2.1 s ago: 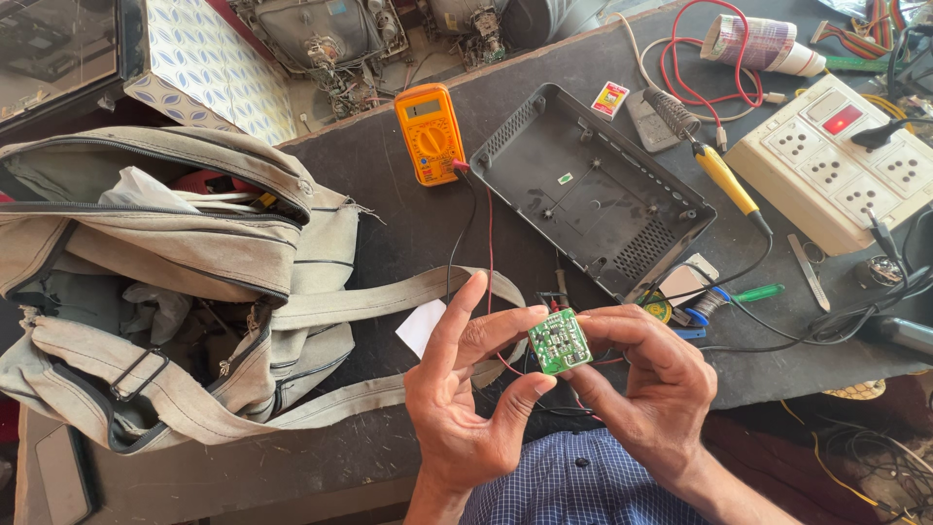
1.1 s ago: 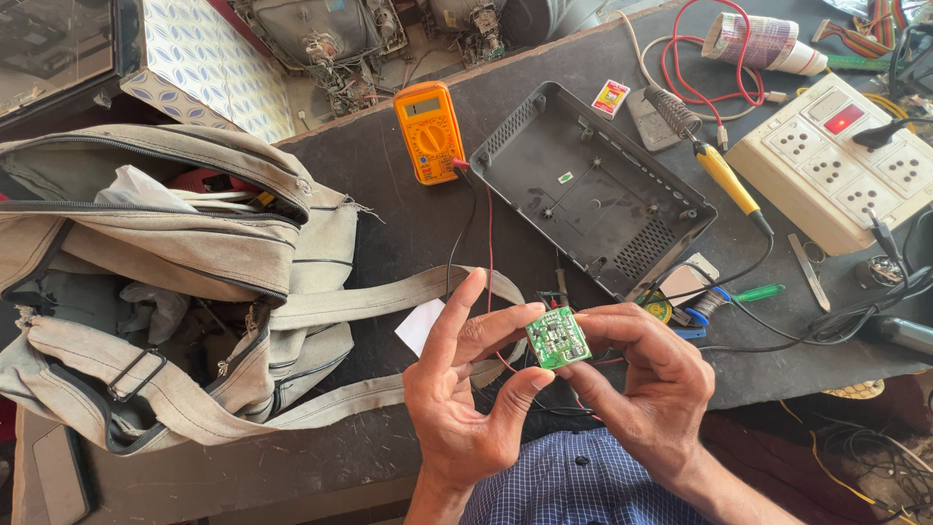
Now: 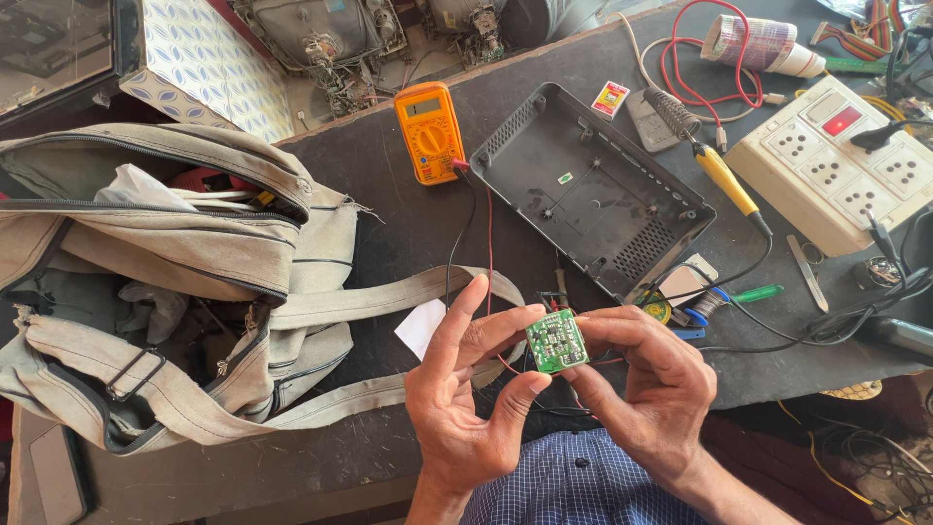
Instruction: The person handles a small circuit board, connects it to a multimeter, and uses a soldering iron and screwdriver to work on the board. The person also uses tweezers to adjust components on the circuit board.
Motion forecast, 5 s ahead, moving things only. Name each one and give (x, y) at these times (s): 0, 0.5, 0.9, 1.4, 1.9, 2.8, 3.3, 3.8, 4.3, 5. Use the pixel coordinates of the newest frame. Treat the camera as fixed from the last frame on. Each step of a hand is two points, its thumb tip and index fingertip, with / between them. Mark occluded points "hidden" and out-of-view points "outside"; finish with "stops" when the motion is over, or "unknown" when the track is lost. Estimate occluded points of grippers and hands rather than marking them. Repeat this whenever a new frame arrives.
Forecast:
left hand: (549, 375)/(480, 278) (548, 375)/(478, 278) (547, 372)/(478, 278) (542, 370)/(477, 277) (532, 361)/(465, 273) (531, 361)/(472, 275) (545, 368)/(510, 289) (548, 367)/(518, 295) (543, 362)/(511, 291) (547, 366)/(493, 278)
right hand: (564, 367)/(578, 323) (564, 365)/(578, 325) (561, 367)/(577, 324) (562, 365)/(577, 325) (564, 363)/(569, 321) (565, 357)/(569, 321) (566, 362)/(571, 321) (565, 360)/(575, 334) (570, 360)/(578, 293) (567, 353)/(567, 307)

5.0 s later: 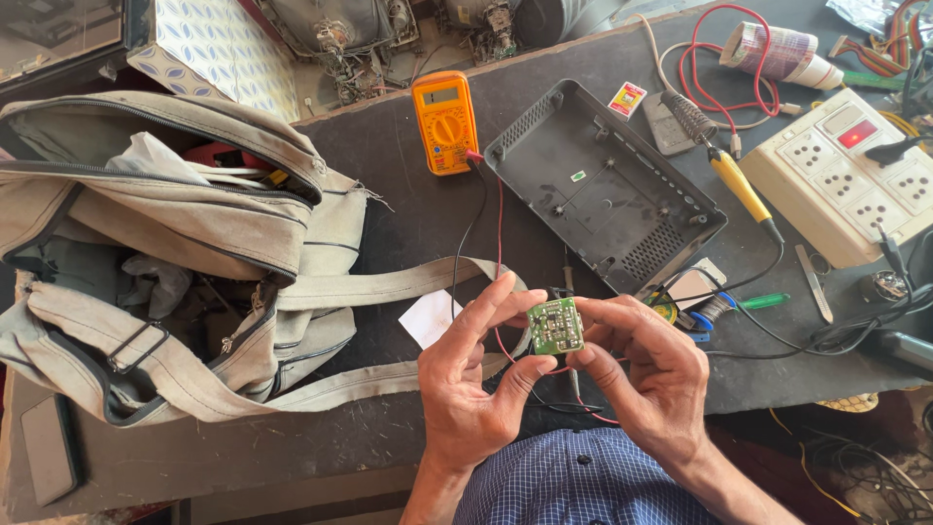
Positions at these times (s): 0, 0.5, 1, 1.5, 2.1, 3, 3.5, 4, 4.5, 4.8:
left hand: (557, 361)/(507, 272) (563, 362)/(512, 270) (568, 365)/(522, 270) (557, 349)/(527, 278) (555, 335)/(544, 301) (565, 344)/(522, 267) (563, 345)/(516, 263) stops
right hand: (576, 351)/(578, 305) (577, 348)/(580, 303) (580, 346)/(583, 302) (579, 351)/(584, 308) (572, 352)/(580, 315) (584, 333)/(581, 288) stops

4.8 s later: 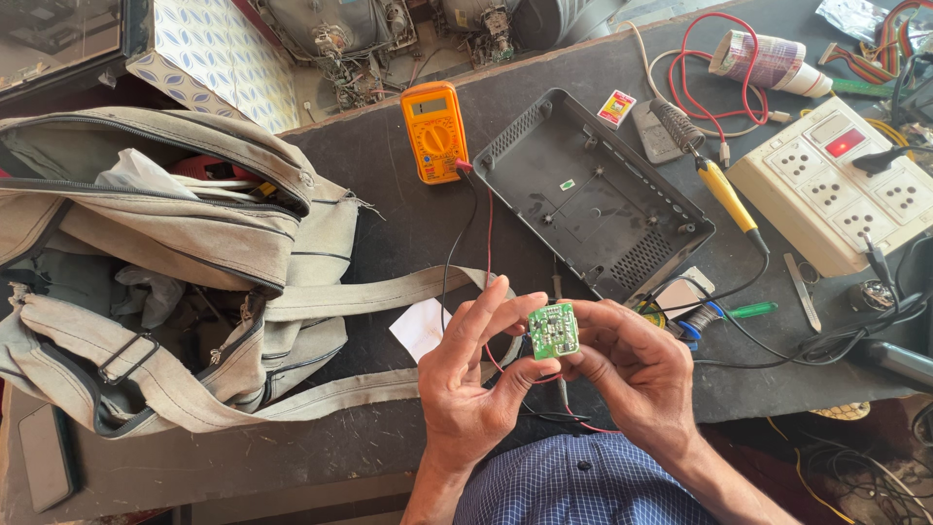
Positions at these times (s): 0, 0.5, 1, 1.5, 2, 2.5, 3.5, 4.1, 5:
small green circuit board with cable: (554, 331) (552, 331) (553, 332) (551, 323) (538, 229) (517, 165) (509, 156) stops
left hand: (557, 367)/(503, 280) (555, 365)/(502, 278) (558, 367)/(502, 278) (556, 358)/(499, 268) (538, 260)/(486, 173) (518, 188)/(474, 132) (509, 177)/(475, 135) (504, 171)/(474, 124) (503, 169)/(473, 120)
right hand: (572, 349)/(567, 305) (570, 349)/(564, 306) (569, 352)/(562, 310) (569, 343)/(562, 301) (553, 249)/(553, 210) (532, 185)/(534, 156) (526, 176)/(521, 150) (521, 170)/(518, 137) (520, 168)/(519, 140)

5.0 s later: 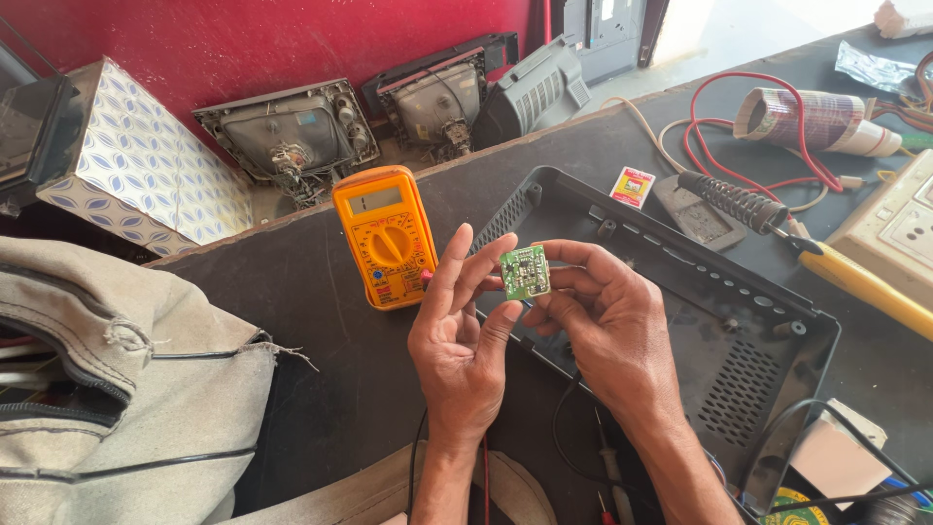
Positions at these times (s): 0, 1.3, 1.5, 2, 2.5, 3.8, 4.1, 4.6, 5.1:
small green circuit board with cable: (525, 271) (523, 271) (523, 272) (523, 272) (522, 272) (570, 286) stops
green and yellow tin lid: (795, 513) (795, 513) (795, 513) (795, 513) (795, 513) (795, 513) (795, 513) outside (675, 339)
round tin of amber soldering flux: hidden hidden hidden hidden hidden hidden hidden outside (650, 333)
left hand: (521, 304)/(466, 228) (520, 301)/(462, 229) (520, 300)/(457, 230) (520, 302)/(459, 230) (522, 302)/(460, 229) (553, 299)/(520, 233) (552, 301)/(524, 235) (559, 305)/(532, 240) (654, 395)/(647, 278)
right hand: (543, 295)/(537, 253) (542, 298)/(537, 258) (543, 298)/(535, 258) (541, 298)/(535, 258) (541, 298)/(538, 257) outside outside/(842, 509) outside (658, 377)/(668, 302)

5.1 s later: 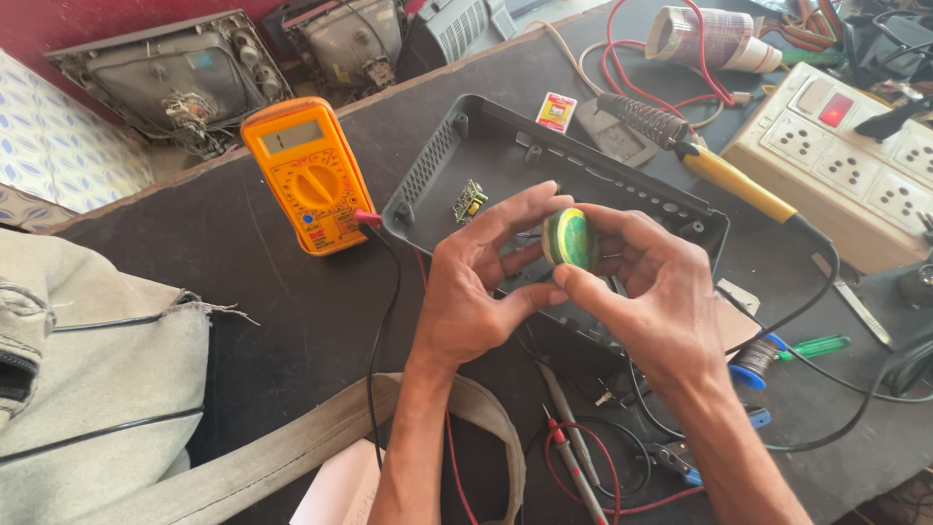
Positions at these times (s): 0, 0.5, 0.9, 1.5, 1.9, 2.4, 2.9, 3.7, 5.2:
green and yellow tin lid: (573, 241) (610, 210) (736, 234) (828, 287) stops
round tin of amber soldering flux: (554, 241) (572, 233) (586, 227) stops
blue solder wire spool: (757, 360) (757, 360) (757, 360) (757, 360) (744, 379) (588, 191) (530, 179) stops
left hand: (560, 294)/(546, 187) (523, 239)/(478, 159) (524, 239)/(490, 158) (522, 246)/(494, 166) (521, 244)/(494, 165) (476, 232)/(417, 152) (476, 230)/(406, 149) (476, 229)/(408, 160) (456, 250)/(410, 163)
right hand: (561, 277)/(569, 212) (599, 236)/(615, 187) (768, 261)/(724, 223) (825, 326)/(852, 295) (740, 389)/(774, 374) (576, 205)/(586, 163) (788, 321)/(791, 314) (827, 375)/(830, 369) (470, 242)/(463, 188)

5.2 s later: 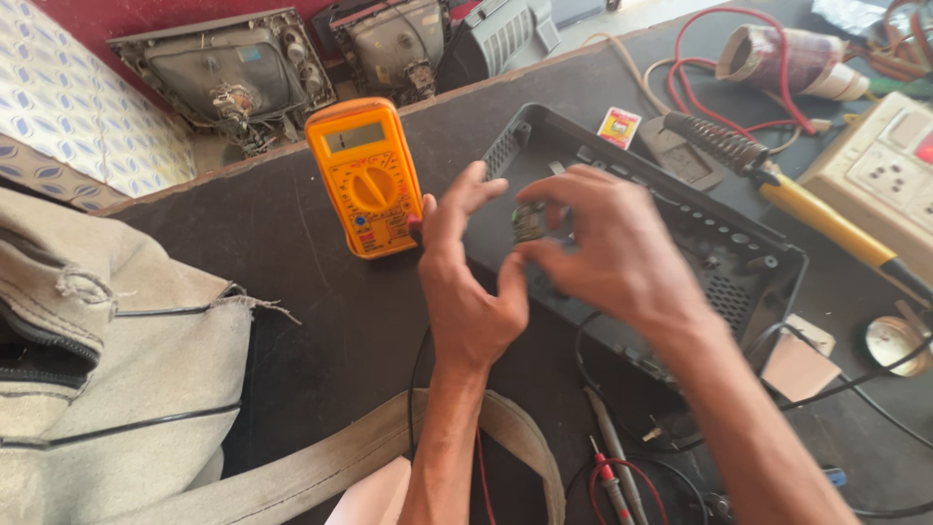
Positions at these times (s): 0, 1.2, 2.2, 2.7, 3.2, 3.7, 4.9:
small green circuit board with cable: (529, 222) (539, 209) (552, 224) (545, 217) (545, 217) (549, 219) (551, 222)
green-handled screwdriver: hidden hidden (839, 362) (806, 212) (848, 245) (742, 237) (735, 236)
left hand: (513, 259)/(478, 168) (544, 240)/(511, 192) (547, 249)/(531, 203) (546, 244)/(521, 193) (549, 244)/(524, 193) (550, 248)/(526, 198) (551, 250)/(527, 202)
right hand: (526, 252)/(524, 196) (767, 316)/(811, 286) (811, 344)/(797, 286) (798, 251)/(869, 56) (791, 215)/(783, 155) (688, 229)/(692, 214) (679, 230)/(677, 222)

